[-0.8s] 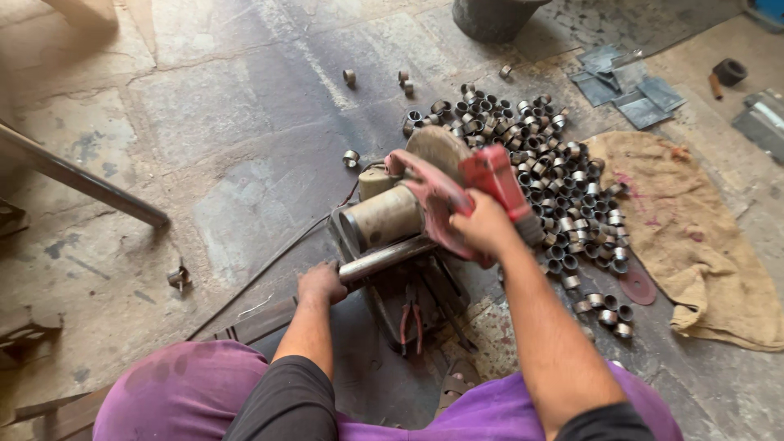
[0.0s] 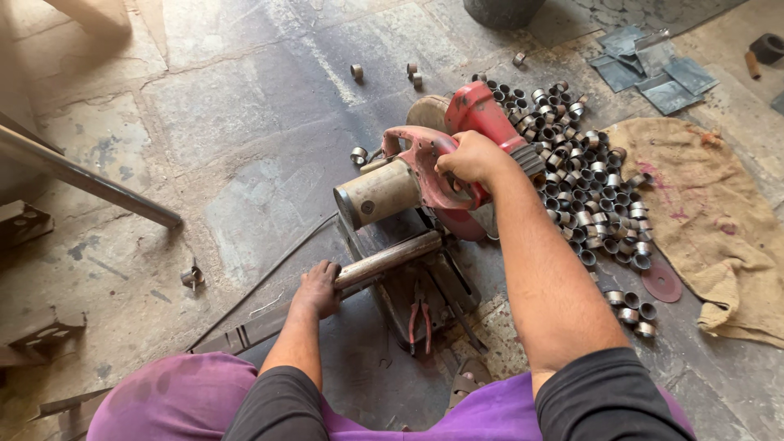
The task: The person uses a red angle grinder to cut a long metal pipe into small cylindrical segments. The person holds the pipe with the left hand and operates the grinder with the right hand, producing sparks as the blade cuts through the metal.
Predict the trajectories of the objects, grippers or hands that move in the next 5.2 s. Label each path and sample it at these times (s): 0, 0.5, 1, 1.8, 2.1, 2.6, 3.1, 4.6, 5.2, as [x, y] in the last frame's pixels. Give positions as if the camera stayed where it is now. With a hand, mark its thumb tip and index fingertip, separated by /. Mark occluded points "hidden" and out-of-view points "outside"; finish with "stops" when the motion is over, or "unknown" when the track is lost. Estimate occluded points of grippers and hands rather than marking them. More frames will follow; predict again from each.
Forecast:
left hand: [339, 293]/[339, 269] [351, 287]/[353, 264] [343, 286]/[344, 259] [347, 285]/[349, 260] [348, 285]/[349, 261] [349, 282]/[351, 260] [350, 279]/[352, 263] [354, 276]/[356, 262] [356, 275]/[360, 264]
right hand: [439, 170]/[438, 165] [437, 168]/[436, 163] [438, 168]/[437, 163] [435, 174]/[433, 168] [438, 176]/[439, 174] [442, 181]/[443, 172] [444, 183]/[448, 174] [448, 192]/[451, 178] [455, 200]/[458, 184]

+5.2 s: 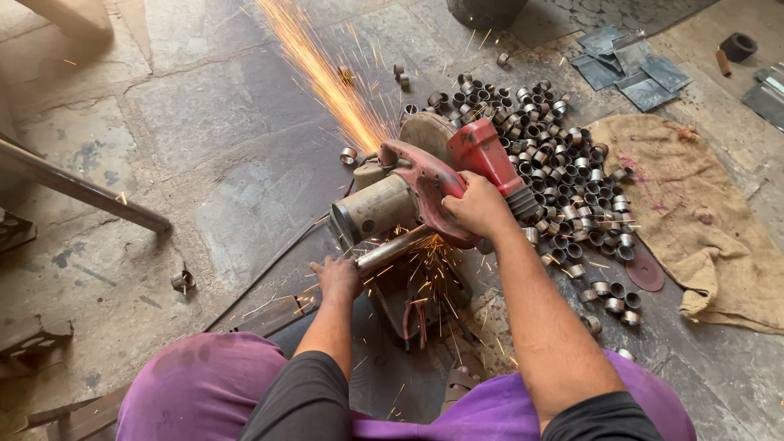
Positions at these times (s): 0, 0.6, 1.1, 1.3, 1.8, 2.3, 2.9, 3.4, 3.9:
red chop saw: [429, 185] [431, 188] [433, 192] [433, 194] [436, 199] [437, 201] [438, 204] [432, 182] [421, 152]
left hand: [351, 277]/[355, 265] [350, 279]/[355, 262] [355, 281]/[347, 247] [360, 283]/[347, 248] [365, 289]/[348, 249] [361, 286]/[349, 249] [358, 282]/[351, 252] [357, 282]/[353, 249] [355, 280]/[356, 256]
right hand: [448, 200]/[450, 183] [450, 209]/[454, 192] [452, 217]/[456, 197] [453, 221]/[457, 200] [456, 228]/[463, 206] [459, 232]/[466, 209] [462, 237]/[469, 212] [449, 191]/[462, 162] [440, 160]/[446, 126]

